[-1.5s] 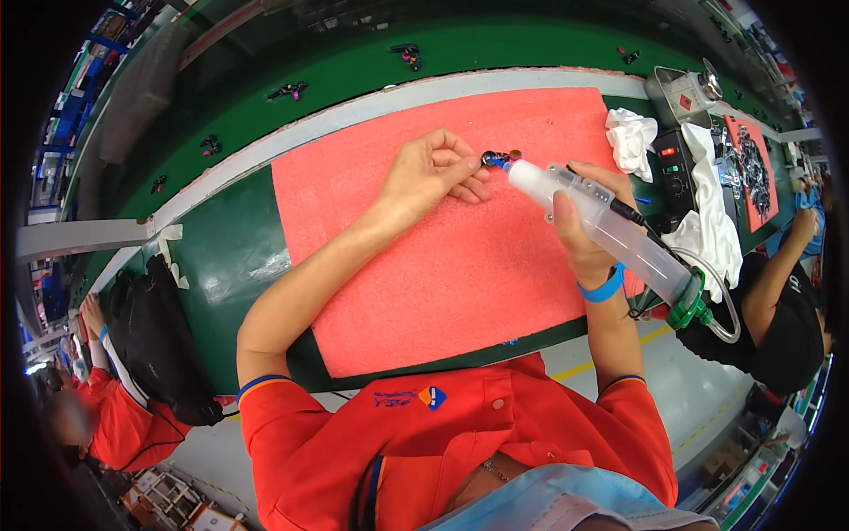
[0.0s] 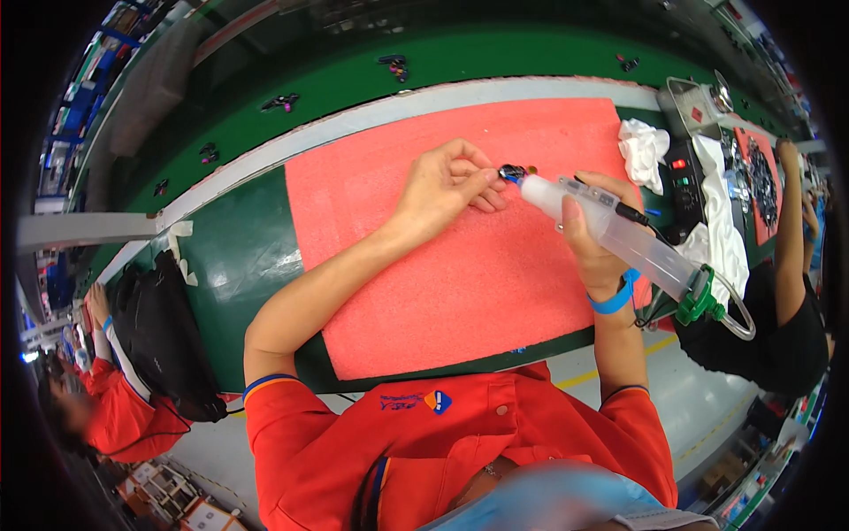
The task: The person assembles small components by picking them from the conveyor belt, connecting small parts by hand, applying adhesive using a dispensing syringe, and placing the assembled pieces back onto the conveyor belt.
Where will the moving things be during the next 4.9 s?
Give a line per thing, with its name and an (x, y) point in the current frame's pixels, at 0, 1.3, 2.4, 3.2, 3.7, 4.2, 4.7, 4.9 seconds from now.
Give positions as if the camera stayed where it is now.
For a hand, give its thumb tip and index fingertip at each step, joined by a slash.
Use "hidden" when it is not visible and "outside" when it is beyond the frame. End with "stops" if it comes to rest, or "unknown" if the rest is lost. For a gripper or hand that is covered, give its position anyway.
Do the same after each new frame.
adhesive dispensing syringe: (618, 236) (616, 255) (612, 251) (616, 245) (626, 245) (637, 241) (637, 241) (630, 240)
black earbud assembly: (513, 173) (498, 182) hidden (498, 180) (496, 164) (467, 46) (465, 47) (452, 43)
right hand: (565, 200)/(583, 176) (565, 217)/(589, 182) (559, 214)/(580, 179) (559, 210)/(594, 178) (587, 218)/(628, 180) (603, 208)/(641, 173) (598, 213)/(634, 176) (593, 215)/(629, 179)

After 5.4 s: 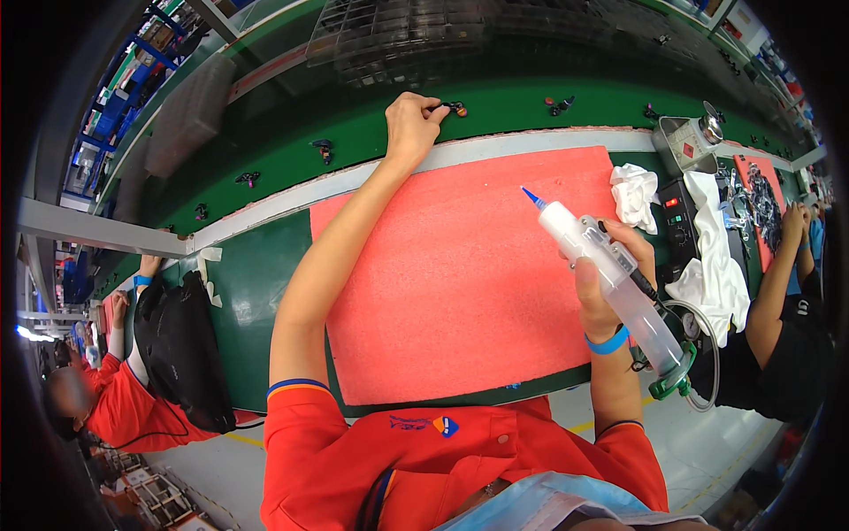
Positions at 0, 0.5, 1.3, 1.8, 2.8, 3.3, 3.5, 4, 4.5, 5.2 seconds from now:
adhesive dispensing syringe: (612, 281) (611, 284) (608, 276) (637, 265) (625, 272) (595, 283) (594, 281) (589, 278) (595, 277) (619, 277)
black earbud assembly: (451, 108) (443, 111) (343, 143) stops
black earbud assembly: (560, 105) (560, 105) (560, 105) (560, 105) (491, 185) (493, 221) (494, 221) (494, 221) (496, 224) (488, 236)
left hand: (442, 111)/(436, 101) (429, 114)/(429, 105) (432, 210)/(428, 216) (479, 158)/(485, 158) (478, 188)/(480, 192) (488, 225)/(496, 218) stops
right hand: (575, 263)/(609, 223) (573, 262)/(608, 221) (581, 256)/(621, 211) (607, 242)/(645, 204) (585, 244)/(611, 203) (549, 258)/(569, 224) (547, 255)/(569, 223) (542, 251)/(560, 223) (546, 250)/(565, 222) (596, 266)/(631, 217)

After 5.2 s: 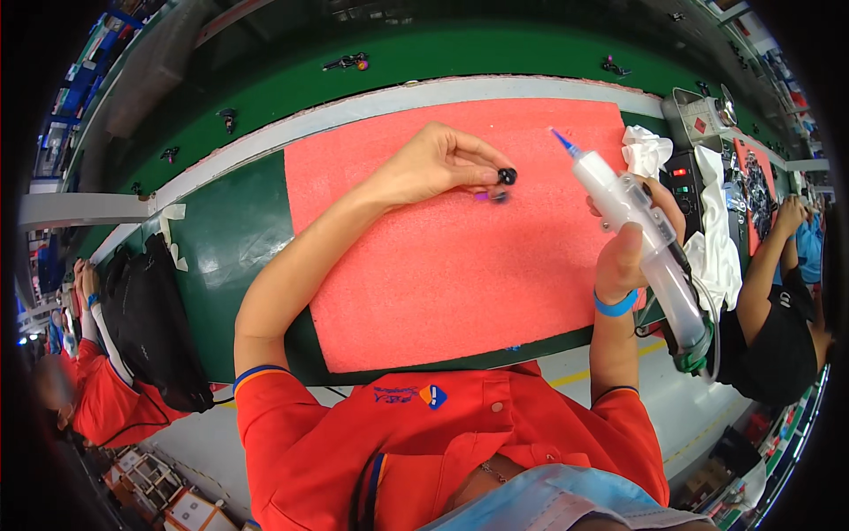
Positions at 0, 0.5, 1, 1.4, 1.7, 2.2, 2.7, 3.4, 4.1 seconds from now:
adhesive dispensing syringe: (642, 242) (616, 249) (611, 244) (652, 250) (743, 277) (698, 214) (694, 216) (703, 232) (678, 224)
black earbud assembly: (503, 182) (503, 174) (501, 145) (499, 123) (488, 46) (452, 44) stops
black earbud assembly: (613, 66) (613, 66) (613, 66) (613, 66) (613, 66) (613, 66) (613, 66) (613, 66) (548, 90)
right hand: (623, 227)/(655, 180) (567, 213)/(589, 178) (557, 209)/(578, 176) (616, 216)/(645, 175) (727, 226)/(743, 214) (680, 181)/(683, 173) (686, 189)/(685, 176) (710, 196)/(723, 179) (670, 183)/(681, 158)

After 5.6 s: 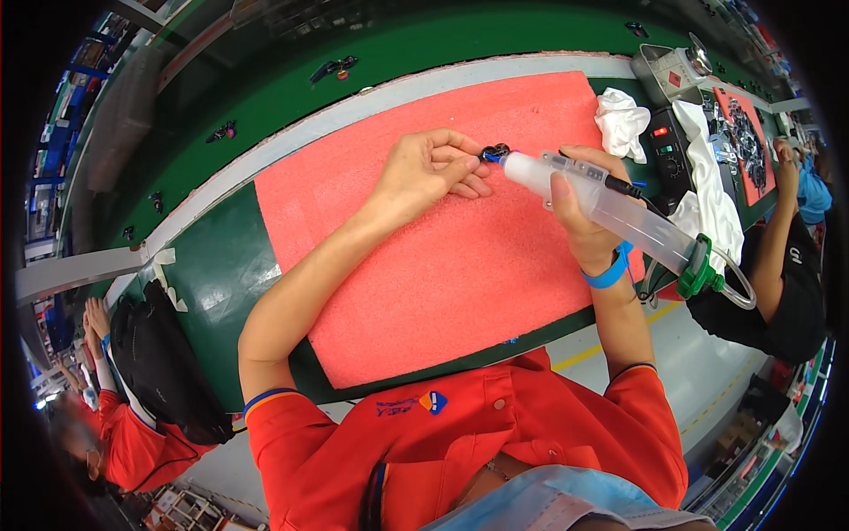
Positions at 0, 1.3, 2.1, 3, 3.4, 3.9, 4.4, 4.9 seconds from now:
adhesive dispensing syringe: (608, 210) (639, 184) (620, 166) (626, 211) (621, 212) (623, 214) (603, 216) (601, 213)
black earbud assembly: hidden (495, 154) (491, 152) (474, 157) (473, 157) (481, 145) (487, 153) (488, 154)
right hand: (549, 176)/(567, 149) (622, 171)/(643, 124) (604, 151)/(619, 112) (579, 180)/(608, 136) (573, 180)/(601, 137) (583, 185)/(600, 145) (547, 186)/(569, 148) (547, 183)/(568, 148)

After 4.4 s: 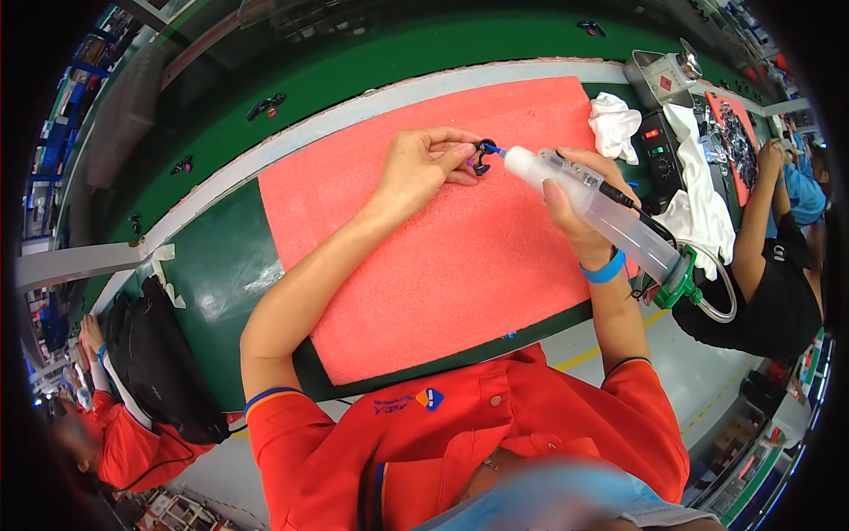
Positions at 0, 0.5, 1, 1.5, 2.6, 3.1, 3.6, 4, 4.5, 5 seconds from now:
adhesive dispensing syringe: (596, 212) (594, 209) (588, 208) (609, 213) (610, 199) stops
black earbud assembly: (483, 154) (483, 155) (478, 156) (447, 94) (317, 68) stops
left hand: (471, 145)/(479, 141) (471, 146)/(478, 142) (468, 148)/(475, 145) (425, 94)/(425, 90) unknown
right hand: (541, 184)/(562, 147) (542, 181)/(561, 147) (534, 182)/(555, 148) (557, 183)/(589, 142) (566, 166)/(593, 132) stops

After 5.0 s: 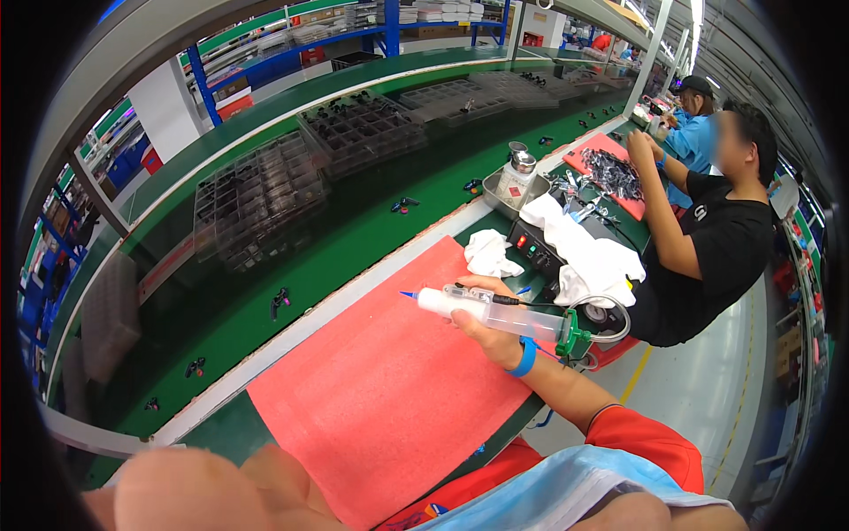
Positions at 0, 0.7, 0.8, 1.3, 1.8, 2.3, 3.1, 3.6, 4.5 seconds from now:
adhesive dispensing syringe: (491, 318) (490, 320) (490, 310) (511, 298) (511, 294) (499, 315) (494, 322) (490, 322) (508, 322)
black earbud assembly: (403, 204) (403, 204) (403, 204) (403, 204) (365, 283) (345, 330) (360, 335) (364, 333) (345, 341)
left hand: (193, 509)/(200, 446) (158, 461)/(165, 355) (173, 449)/(185, 344) (378, 239)/(379, 235) (388, 212)/(384, 209) (392, 313)/(392, 317) (403, 322)/(405, 316) (406, 323)/(406, 316) (397, 320)/(404, 313)

